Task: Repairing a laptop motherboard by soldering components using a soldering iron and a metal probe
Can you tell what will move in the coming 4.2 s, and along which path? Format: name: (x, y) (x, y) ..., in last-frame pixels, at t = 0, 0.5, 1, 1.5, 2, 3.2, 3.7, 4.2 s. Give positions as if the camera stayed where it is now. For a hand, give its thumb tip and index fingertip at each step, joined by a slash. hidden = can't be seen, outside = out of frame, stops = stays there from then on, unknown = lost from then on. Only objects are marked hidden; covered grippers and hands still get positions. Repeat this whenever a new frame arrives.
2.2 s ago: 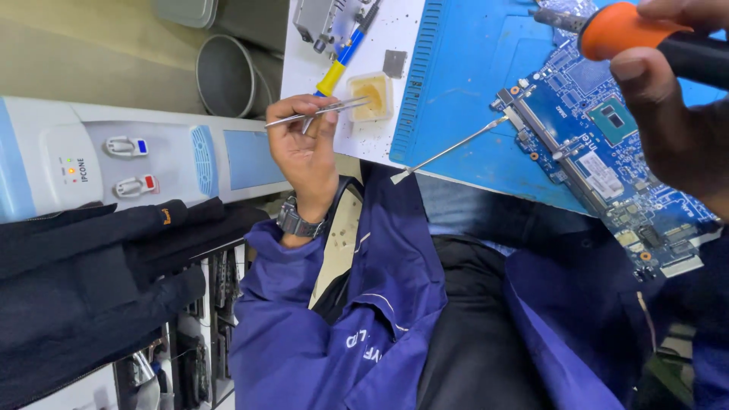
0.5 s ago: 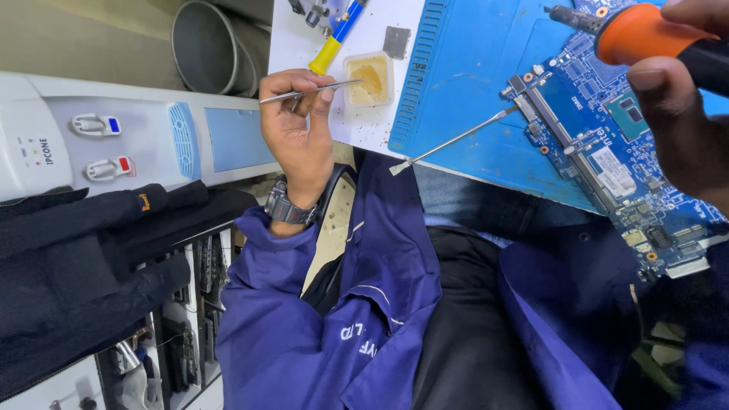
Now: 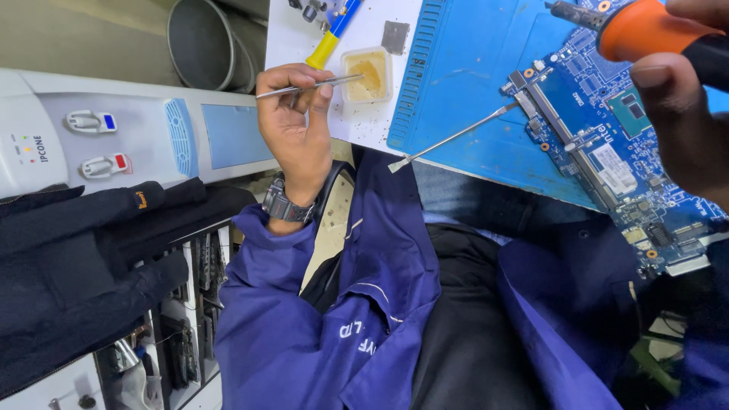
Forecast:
orange and black soldering iron: hidden (677, 49) (682, 86) (656, 92) (643, 97) hidden hidden (648, 90)
metal tweezers: (309, 87) (330, 96) (473, 95) (474, 93) (473, 95) (474, 93) (475, 93) (464, 89)
left hand: (325, 84)/(306, 85) (348, 92)/(322, 92) (483, 93)/(486, 98) (483, 94)/(486, 96) (485, 96)/(487, 100) (479, 95)/(487, 96) (477, 99)/(489, 96) (484, 93)/(480, 92)

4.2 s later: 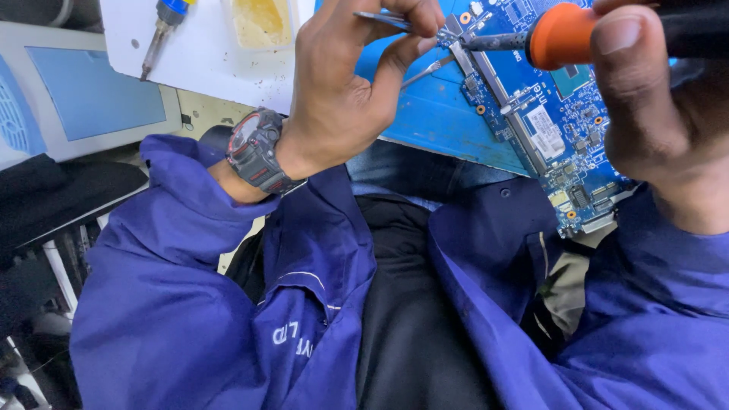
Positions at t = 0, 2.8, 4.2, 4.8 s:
orange and black soldering iron: (606, 33) (630, 6) (654, 3) (644, 6)
metal tweezers: (401, 23) (385, 8) outside outside
left hand: (426, 30)/(423, 28) (392, 2)/(402, 4) (390, 96)/(373, 111) (402, 102)/(389, 119)
right hand: (619, 21)/(609, 13) (665, 5)/(630, 37) (626, 5)/outside (624, 8)/outside

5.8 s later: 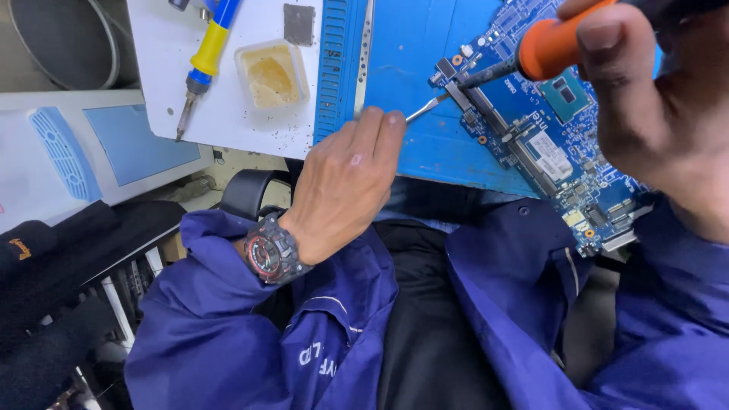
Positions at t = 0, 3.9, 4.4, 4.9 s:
left hand: (371, 138)/(393, 129) (389, 127)/(387, 132) (387, 127)/(384, 133) (379, 133)/(386, 132)

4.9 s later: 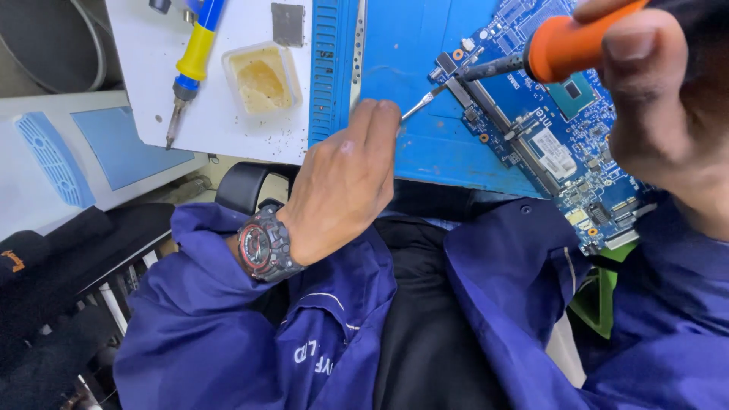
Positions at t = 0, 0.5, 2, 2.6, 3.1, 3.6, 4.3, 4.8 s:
orange and black soldering iron: hidden (648, 50) (609, 46) (608, 44) (596, 46) (604, 21) stops
left hand: (382, 137)/(389, 138) (365, 149)/(389, 126) (376, 149)/(394, 132) (374, 148)/(395, 131) (373, 148)/(394, 133) (371, 148)/(393, 132) (383, 139)/(392, 136) (379, 142)/(392, 136)

